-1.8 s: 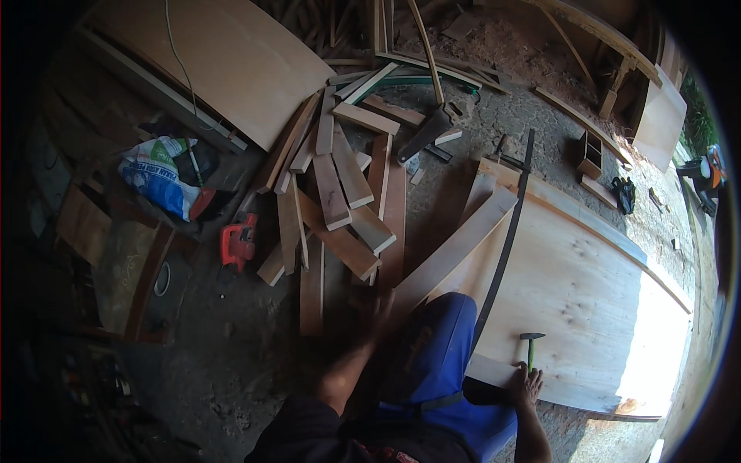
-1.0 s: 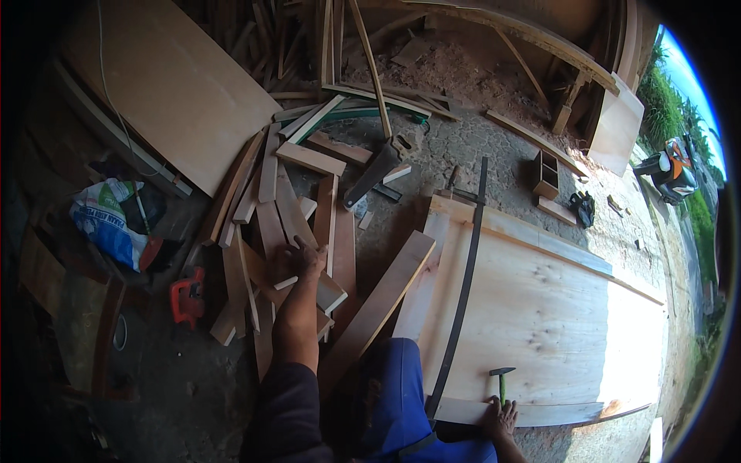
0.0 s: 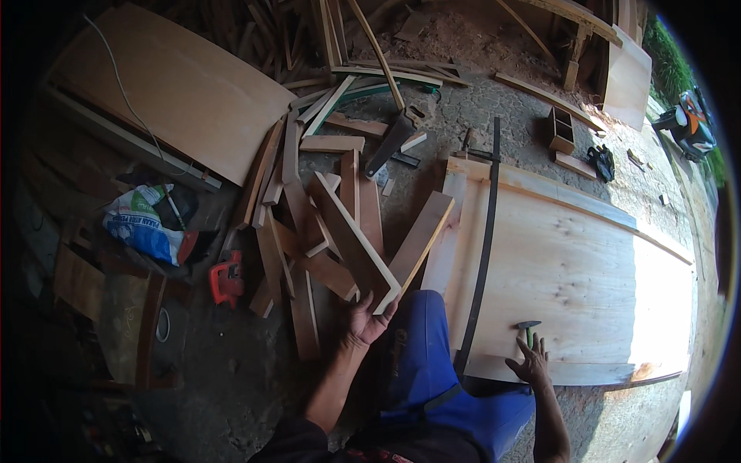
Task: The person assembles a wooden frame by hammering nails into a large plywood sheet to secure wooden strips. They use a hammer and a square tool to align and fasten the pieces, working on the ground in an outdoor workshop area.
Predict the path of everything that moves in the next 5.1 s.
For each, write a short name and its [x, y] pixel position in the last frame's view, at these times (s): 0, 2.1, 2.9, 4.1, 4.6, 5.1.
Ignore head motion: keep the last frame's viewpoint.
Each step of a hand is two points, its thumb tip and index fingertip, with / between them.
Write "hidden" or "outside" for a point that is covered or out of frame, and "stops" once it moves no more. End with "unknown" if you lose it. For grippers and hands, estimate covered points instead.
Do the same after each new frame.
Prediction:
pale wooden plank with a reddish knot: [353, 241] [446, 287] stops
hand saw with a wooden handle: [394, 140] [394, 140] [394, 140] [560, 256] [549, 249] [549, 249]
left hand: [366, 291]/[382, 279] [424, 220]/[416, 209] [386, 238]/[368, 207] [385, 225]/[366, 203] [385, 229]/[366, 207] [388, 230]/[371, 210]
right hand: [507, 365]/[519, 339] [482, 338]/[486, 325] [410, 177]/[407, 176] [554, 306]/[547, 319] [440, 158]/[437, 153] [411, 137]/[398, 129]

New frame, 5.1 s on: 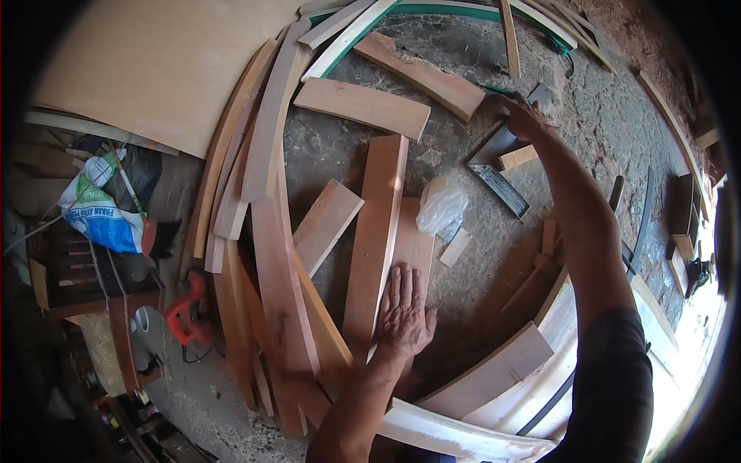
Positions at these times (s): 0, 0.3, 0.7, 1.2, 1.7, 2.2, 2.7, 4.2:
pale wooden plank with a reddish knot: [463, 440] [463, 440] [463, 440] [463, 440] [463, 440] [463, 440] [484, 425] [450, 458]
metal try square: [496, 145] [507, 151] [507, 168] [500, 180] [499, 200] [677, 402] outside outside
green pencil: [498, 90] [509, 113] [514, 141] [506, 168] [507, 190] [657, 376] outside outside
small pale wooden block: [519, 157] [529, 169] [538, 195] stops
left hand: [433, 312]/[414, 271] [432, 312]/[414, 272] [431, 312]/[413, 270] [427, 312]/[412, 270] [427, 310]/[413, 268] [400, 283]/[387, 245] [456, 423]/[501, 405] [491, 447]/[505, 433]
right hand: [517, 124]/[496, 99] [537, 149]/[519, 129] [533, 176]/[520, 145] [533, 178]/[518, 149] [532, 195]/[528, 179] [640, 399]/[652, 385] outside outside

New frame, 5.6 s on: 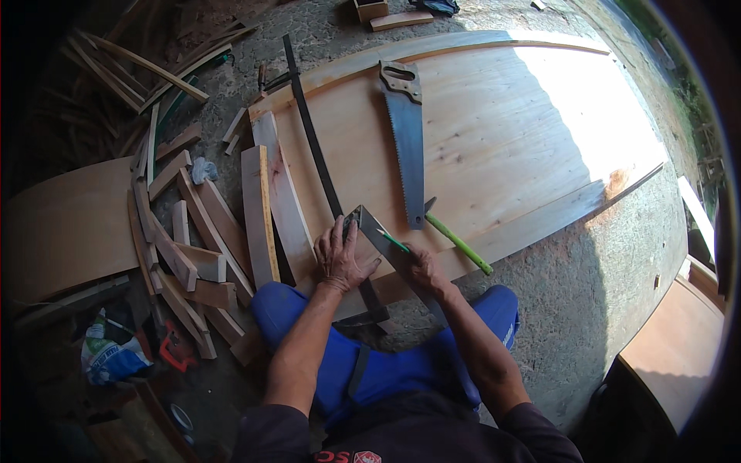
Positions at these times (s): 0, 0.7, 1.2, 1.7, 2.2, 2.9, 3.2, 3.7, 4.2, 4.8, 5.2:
pale wooden plank with a reddish knot: [336, 272] [333, 276] [334, 272] [336, 251] [352, 247] hidden hidden hidden [707, 174] [686, 129] [651, 113]
metal try square: [384, 241] [383, 246] [381, 243] [465, 180] [471, 193] stops
green pencil: [394, 241] [431, 224] [404, 261] [460, 197] [482, 298] [534, 401] hidden hidden hidden [710, 175] [672, 144]
left hand: [375, 262]/[353, 222] [369, 265]/[350, 226] [373, 264]/[353, 222] [354, 267]/[331, 214] [372, 266]/[343, 184] unknown
right hand: [401, 261]/[396, 247] [430, 241]/[434, 224] [410, 278]/[413, 271] [452, 202]/[449, 209] [478, 334]/[492, 304] [489, 437]/[516, 410] unknown

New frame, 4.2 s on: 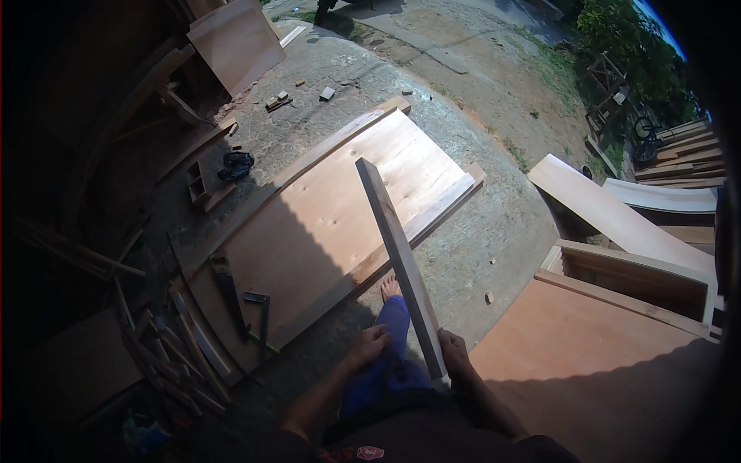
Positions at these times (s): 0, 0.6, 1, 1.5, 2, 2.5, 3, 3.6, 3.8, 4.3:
pale wooden plank with a reddish knot: [402, 264] [468, 162] [451, 147] [438, 143] stops
green pencil: hidden [513, 194] [485, 164] [465, 156] [465, 155] [466, 155] [469, 152] [469, 151] [469, 152] [445, 151]
left hand: [390, 335]/[385, 326] [402, 229]/[392, 230] [455, 210]/[446, 204] [467, 188]/[457, 177] [468, 191]/[458, 176] [469, 191]/[458, 176] [463, 179]/[455, 174] [465, 154]/[460, 154] [464, 152]/[469, 155] [449, 154]/[449, 154]
right hand: [441, 329]/[430, 339] [512, 198]/[512, 208] [484, 168]/[485, 174] [463, 159]/[463, 163] [463, 159]/[464, 163] [464, 159]/[464, 163] [463, 159]/[464, 160] [465, 166]/[466, 152] stops

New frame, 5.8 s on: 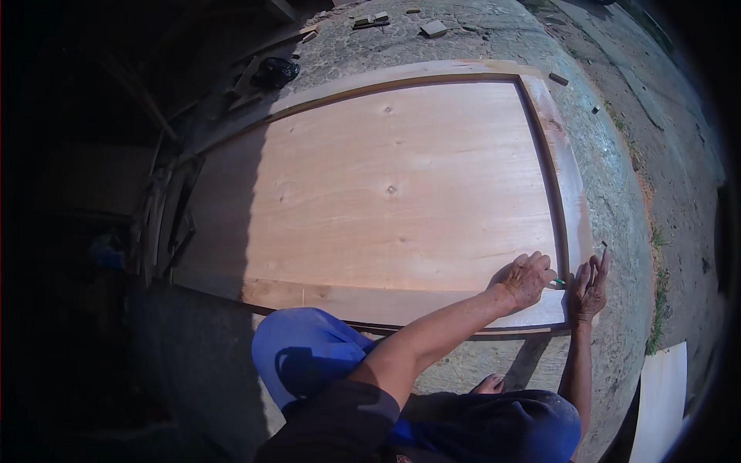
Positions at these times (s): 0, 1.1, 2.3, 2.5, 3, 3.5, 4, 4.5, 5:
pale wooden plank with a reddish knot: [565, 179] [272, 301] [208, 325] [205, 326] [207, 322] [196, 326] [192, 326] [203, 326] [203, 321]
metal try square: hidden [184, 249] [184, 249] [184, 249] [190, 232] [192, 258] [186, 274] [201, 275] [209, 277]
green pencil: [556, 282] [279, 268] hidden hidden hidden [188, 298] [198, 286] [214, 291] [214, 254]
left hand: [540, 281]/[547, 280] [273, 299]/[268, 280] [217, 306]/[211, 296] [215, 306]/[208, 297] [218, 307]/[209, 297] [206, 304]/[192, 299] [208, 302]/[207, 298] [208, 293]/[185, 283] [208, 289]/[193, 282]
right hand: [589, 265]/[607, 249] [362, 328]/[323, 286] [196, 246]/[196, 239] [189, 251]/[194, 242] [187, 233]/[190, 228] [197, 264]/[200, 255] [197, 288]/[199, 288] [202, 279]/[215, 282] [196, 240]/[212, 236]

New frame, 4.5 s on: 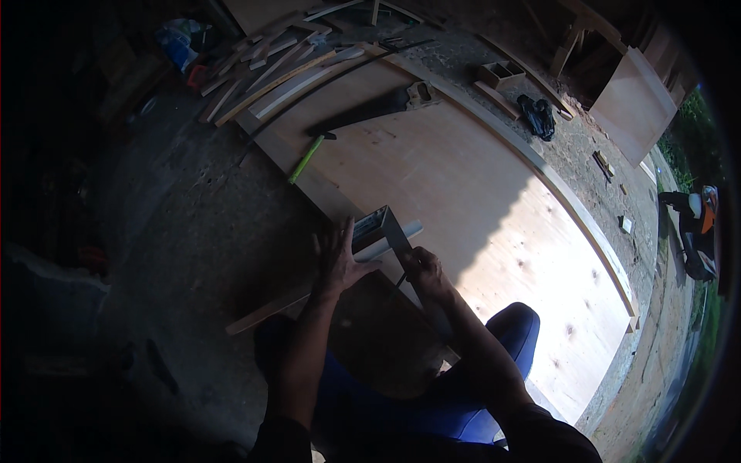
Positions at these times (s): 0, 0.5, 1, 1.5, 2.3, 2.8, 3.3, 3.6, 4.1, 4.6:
metal try square: [398, 241] [406, 253] [407, 253] [405, 252] [405, 250] [406, 249] [396, 243] [393, 240] [400, 248] [401, 251]
green pencil: [404, 275] [458, 255] [482, 235] [434, 232] [411, 233] [409, 234] [419, 278] [413, 273] [438, 265] [465, 255]
left hand: [377, 262]/[348, 216] [382, 257]/[360, 225] [382, 257]/[359, 222] [381, 256]/[356, 225] [382, 257]/[360, 224] [382, 257]/[360, 226] [375, 248]/[334, 215] [366, 247]/[328, 209] [372, 241]/[358, 224] [375, 249]/[364, 226]
right hand: [403, 252]/[406, 264] [462, 226]/[453, 222] [468, 225]/[464, 214] [443, 234]/[439, 228] [419, 247]/[417, 238] [418, 254]/[415, 244] [413, 269]/[414, 259] [411, 270]/[408, 252] [418, 281]/[420, 269] [464, 241]/[461, 239]

